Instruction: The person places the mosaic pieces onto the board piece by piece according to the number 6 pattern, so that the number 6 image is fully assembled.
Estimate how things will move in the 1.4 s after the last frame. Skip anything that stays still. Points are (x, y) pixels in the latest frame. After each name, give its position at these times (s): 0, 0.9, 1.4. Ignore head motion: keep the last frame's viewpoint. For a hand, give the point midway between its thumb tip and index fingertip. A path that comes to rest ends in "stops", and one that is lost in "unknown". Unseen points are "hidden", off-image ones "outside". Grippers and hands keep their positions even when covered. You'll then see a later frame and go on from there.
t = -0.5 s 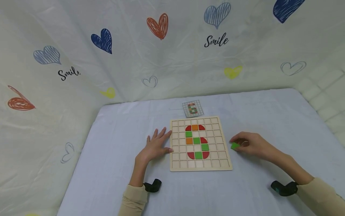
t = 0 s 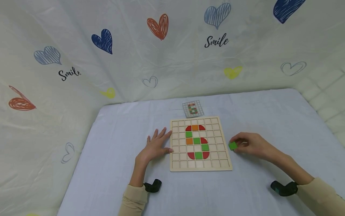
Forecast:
green square mosaic piece: (233, 146) (214, 144) (202, 145)
right hand: (237, 147) (219, 146) (207, 147)

